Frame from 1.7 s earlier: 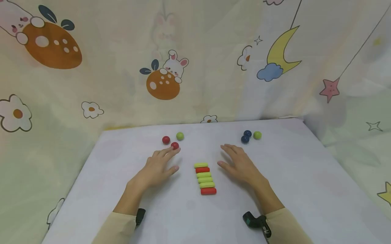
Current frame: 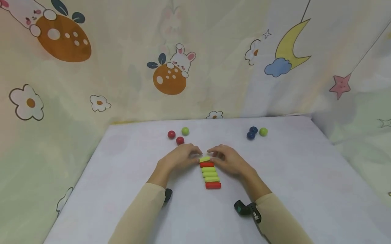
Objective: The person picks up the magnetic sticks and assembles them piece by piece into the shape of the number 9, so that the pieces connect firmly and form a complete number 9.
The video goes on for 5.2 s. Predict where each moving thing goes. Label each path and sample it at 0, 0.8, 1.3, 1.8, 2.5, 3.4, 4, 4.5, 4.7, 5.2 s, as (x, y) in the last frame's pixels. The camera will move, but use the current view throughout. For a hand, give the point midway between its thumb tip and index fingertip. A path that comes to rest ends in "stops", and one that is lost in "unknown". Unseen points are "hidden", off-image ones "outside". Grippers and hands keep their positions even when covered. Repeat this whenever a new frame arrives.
yellow-green magnetic stick: (205, 159) (205, 153) (207, 150) stops
left hand: (201, 159) (202, 155) (204, 152) stops
right hand: (210, 158) (209, 154) (211, 151) (211, 150) (211, 150) (225, 141) (242, 135) (249, 138) (251, 138) (252, 142)

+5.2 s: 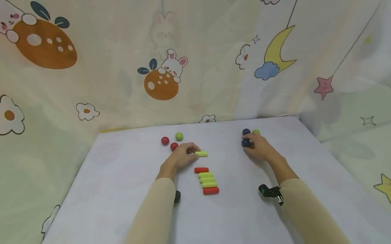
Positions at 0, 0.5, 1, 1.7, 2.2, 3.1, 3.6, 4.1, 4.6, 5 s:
dark blue magnetic ball: (246, 143) (238, 146) (224, 153) (213, 152) (212, 154) (213, 150) stops
left hand: (200, 155) (200, 155) (199, 155) (200, 154) (199, 154) (200, 152) (197, 148) (183, 146) (180, 150) (180, 151)
right hand: (245, 144) (238, 148) (223, 154) (213, 155) (212, 157) (212, 153) stops

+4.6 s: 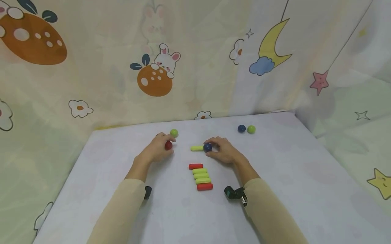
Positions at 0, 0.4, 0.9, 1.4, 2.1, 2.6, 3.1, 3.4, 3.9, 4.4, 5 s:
red magnetic ball: (168, 145) (171, 147) (181, 149) (188, 149) stops
left hand: (174, 147) (174, 148) (184, 151) (190, 151) (190, 150) (184, 149) (188, 159) (190, 166) (195, 169) stops

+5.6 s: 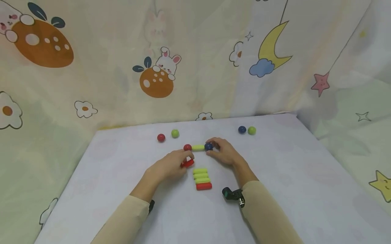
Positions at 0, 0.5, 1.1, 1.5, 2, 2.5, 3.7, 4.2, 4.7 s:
red magnetic stick: (188, 163) (184, 157) (185, 156) (187, 157) (188, 155) stops
left hand: (190, 165) (185, 159) (186, 159) (189, 161) (189, 159) (178, 154) (159, 140) (161, 139) (166, 141)

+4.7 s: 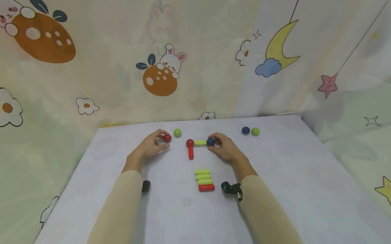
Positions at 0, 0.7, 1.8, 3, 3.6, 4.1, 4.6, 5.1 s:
red magnetic ball: (167, 138) (164, 145) (175, 155) (184, 162) (184, 160) (186, 161) stops
left hand: (169, 140) (166, 144) (178, 154) (186, 164) stops
right hand: (210, 144) (210, 142) (197, 146) (190, 152) (189, 152) (195, 145) (209, 144) (210, 144)

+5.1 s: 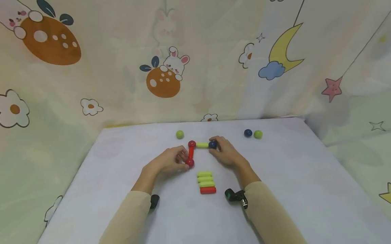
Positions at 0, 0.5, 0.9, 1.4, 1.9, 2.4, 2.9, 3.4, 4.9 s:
yellow-green magnetic stick: (205, 174) (205, 174) (205, 174) (205, 174) (205, 174) (205, 174) (205, 174) (205, 174) (207, 164)
right hand: (212, 145) (212, 145) (211, 145) (211, 145) (212, 143) (213, 145) (210, 157) (206, 169) (207, 166)

